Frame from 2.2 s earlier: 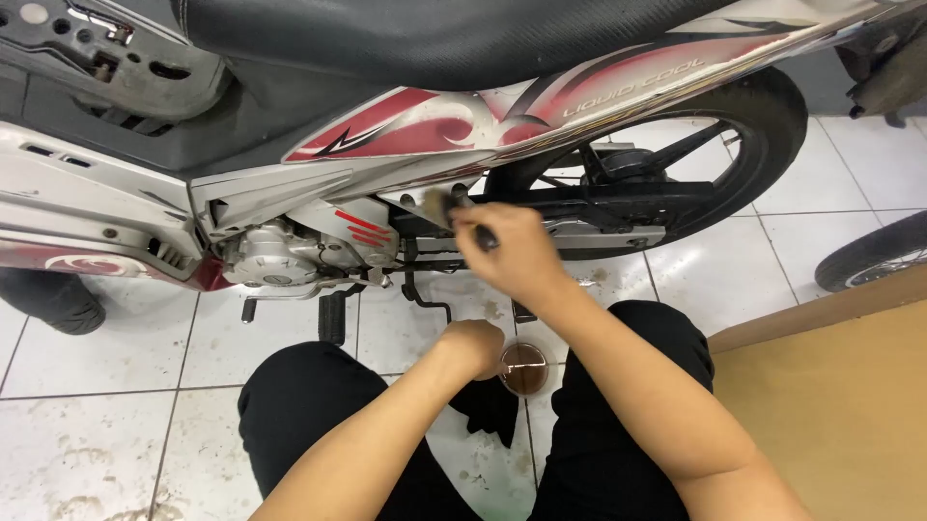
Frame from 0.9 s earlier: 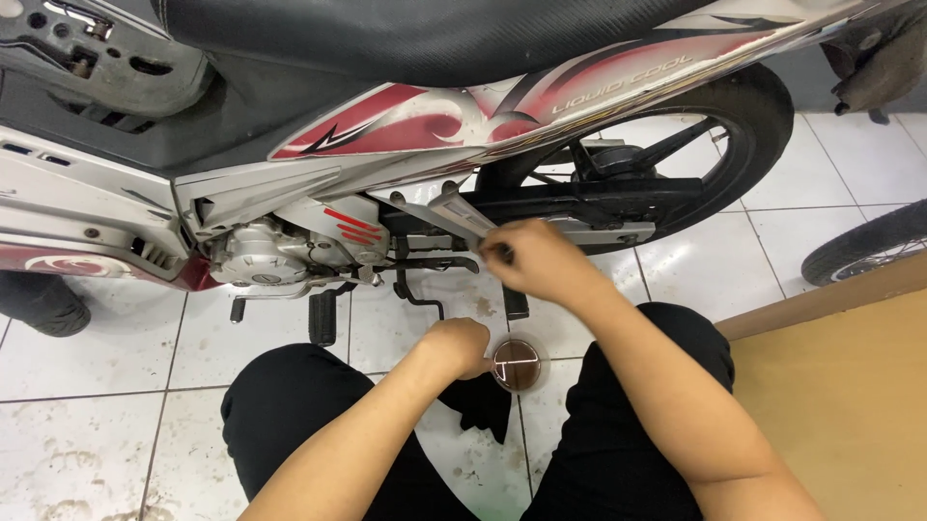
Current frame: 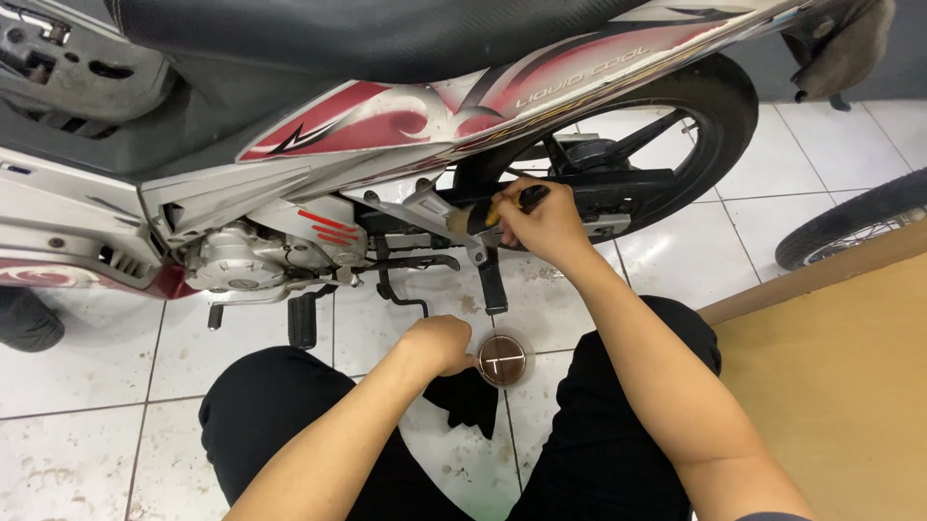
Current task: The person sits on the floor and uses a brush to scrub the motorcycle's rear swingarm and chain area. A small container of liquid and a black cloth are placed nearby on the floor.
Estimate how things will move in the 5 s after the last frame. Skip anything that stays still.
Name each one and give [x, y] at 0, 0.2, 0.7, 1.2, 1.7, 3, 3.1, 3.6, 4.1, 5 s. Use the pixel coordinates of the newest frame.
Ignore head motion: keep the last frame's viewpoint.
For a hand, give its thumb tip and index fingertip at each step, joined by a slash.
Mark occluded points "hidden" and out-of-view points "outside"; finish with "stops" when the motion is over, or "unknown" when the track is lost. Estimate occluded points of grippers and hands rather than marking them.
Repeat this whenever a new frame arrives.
paintbrush with yellow and black handle: [490, 213] [485, 207] [499, 220] [565, 191] [514, 233] [508, 212] [524, 211] [491, 188] [488, 202] [469, 205]
right hand: [500, 202]/[496, 204] [493, 203]/[487, 203] [490, 212]/[494, 214] [558, 189]/[556, 192] [518, 241]/[518, 236] [512, 197]/[512, 203] [534, 194]/[533, 199] [508, 177]/[498, 176] [497, 191]/[492, 192] [464, 207]/[463, 202]

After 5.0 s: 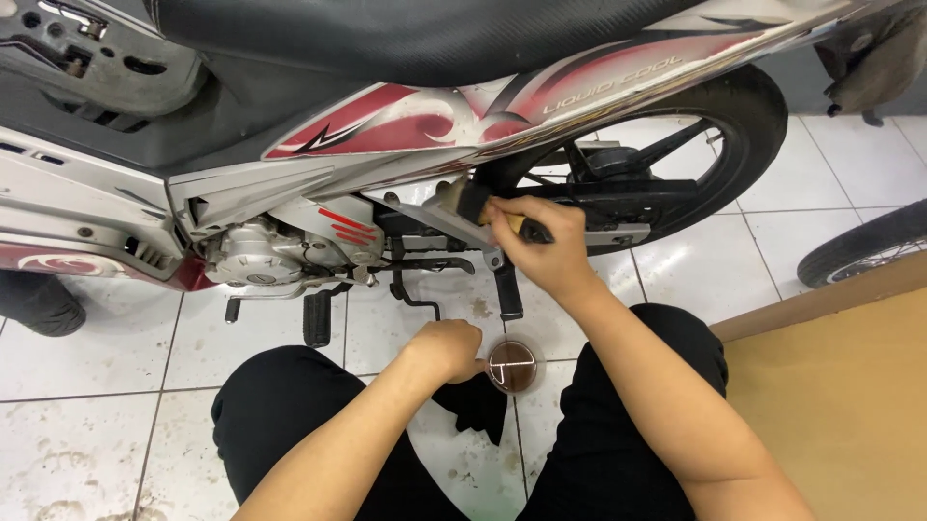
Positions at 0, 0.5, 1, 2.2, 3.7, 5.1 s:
paintbrush with yellow and black handle: [490, 211] [480, 214] [467, 206] [490, 212] [501, 203] [556, 215]
right hand: [485, 213]/[484, 208] [472, 213]/[475, 212] [463, 205]/[466, 205] [484, 220]/[481, 213] [511, 205]/[502, 205] [561, 206]/[566, 207]

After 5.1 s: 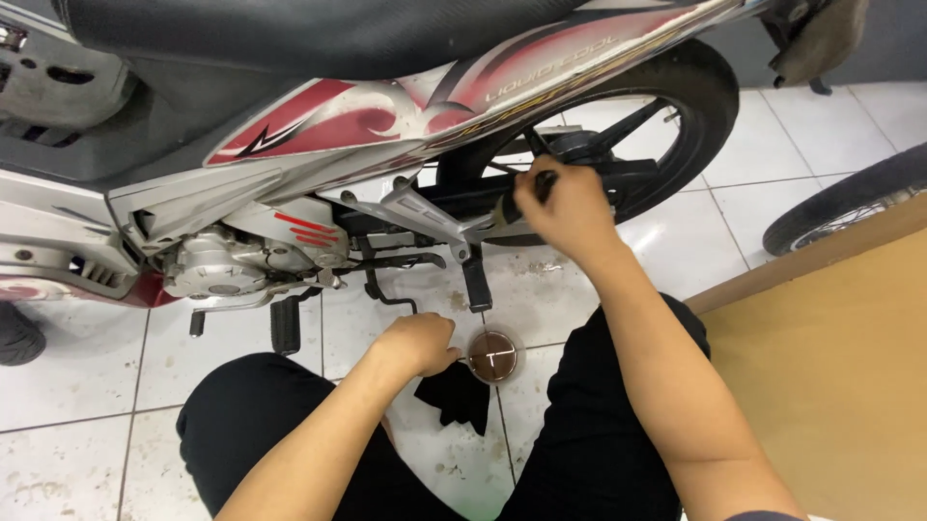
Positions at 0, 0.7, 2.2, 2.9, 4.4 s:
paintbrush with yellow and black handle: [516, 203] [527, 203] [495, 213] [461, 199] [418, 199]
right hand: [519, 193]/[524, 194] [522, 206]/[521, 203] [499, 203]/[498, 204] [471, 200]/[464, 198] [418, 195]/[414, 203]

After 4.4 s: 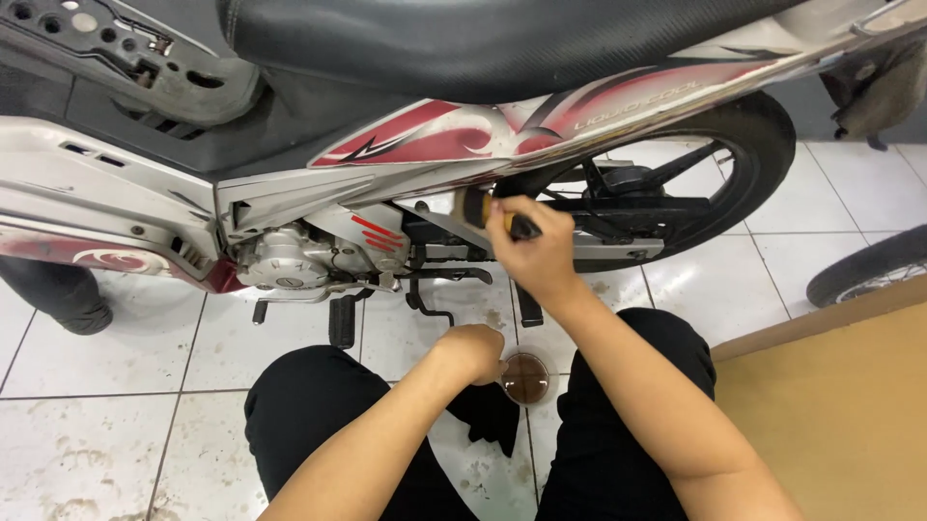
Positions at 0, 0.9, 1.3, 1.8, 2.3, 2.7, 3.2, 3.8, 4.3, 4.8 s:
paintbrush with yellow and black handle: [492, 213] [465, 217] [519, 207] [479, 271] [459, 266] [500, 277] [494, 247] [511, 226] [523, 229] [536, 240]
left hand: [502, 361]/[483, 360] [497, 362]/[480, 358] [495, 363]/[480, 358] [496, 363]/[481, 354] [485, 397]/[478, 394] [482, 395]/[482, 397] [500, 392]/[489, 385] stops
right hand: [493, 209]/[489, 215] [469, 214]/[468, 210] [510, 200]/[513, 203] [494, 290]/[477, 287] [477, 304]/[468, 298] [510, 301]/[505, 307] [500, 279]/[494, 261] [521, 257]/[503, 243] [525, 241]/[518, 230] [545, 243]/[535, 230]

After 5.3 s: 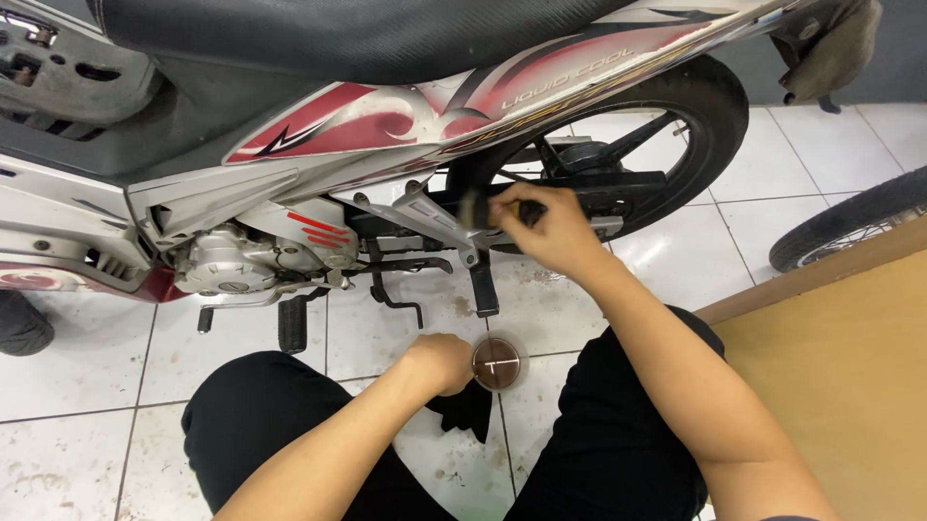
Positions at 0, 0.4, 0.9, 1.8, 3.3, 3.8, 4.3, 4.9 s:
paintbrush with yellow and black handle: [495, 213] [515, 223] [526, 228] [486, 245] [468, 201] [485, 212] [474, 214] [441, 223]
right hand: [495, 210]/[491, 206] [521, 233]/[514, 221] [526, 245]/[523, 238] [475, 247]/[486, 251] [479, 201]/[470, 195] [492, 198]/[490, 198] [481, 211]/[477, 207] [449, 247]/[444, 243]

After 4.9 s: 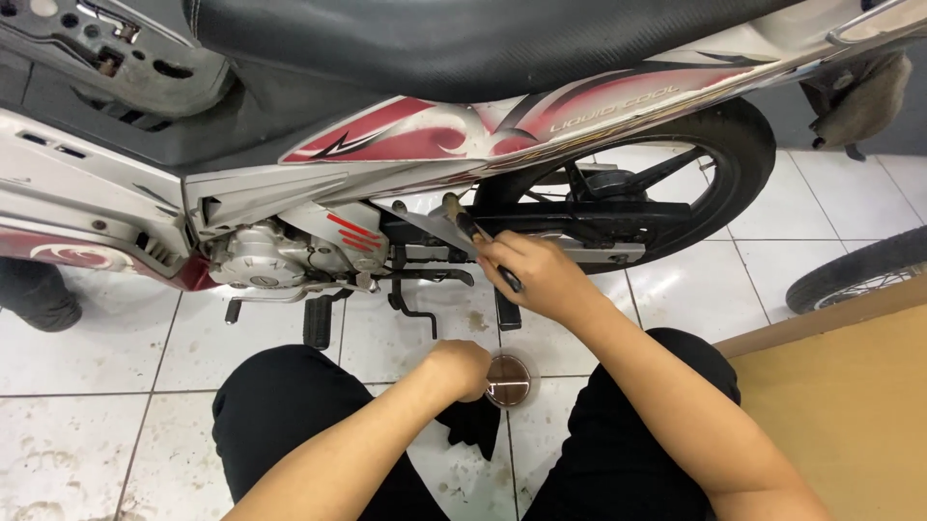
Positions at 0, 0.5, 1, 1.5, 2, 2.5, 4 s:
paintbrush with yellow and black handle: [478, 237] [481, 234] [477, 239] [417, 232] [426, 246] [475, 245] [534, 231]
left hand: [484, 387]/[467, 378] [484, 388]/[467, 379] [484, 385]/[468, 376] [470, 381]/[454, 374] stops
right hand: [484, 260]/[479, 256] [481, 250]/[477, 248] [479, 252]/[476, 252] [426, 264]/[416, 256] [436, 275]/[424, 266] [485, 270]/[478, 263] [537, 231]/[534, 227]

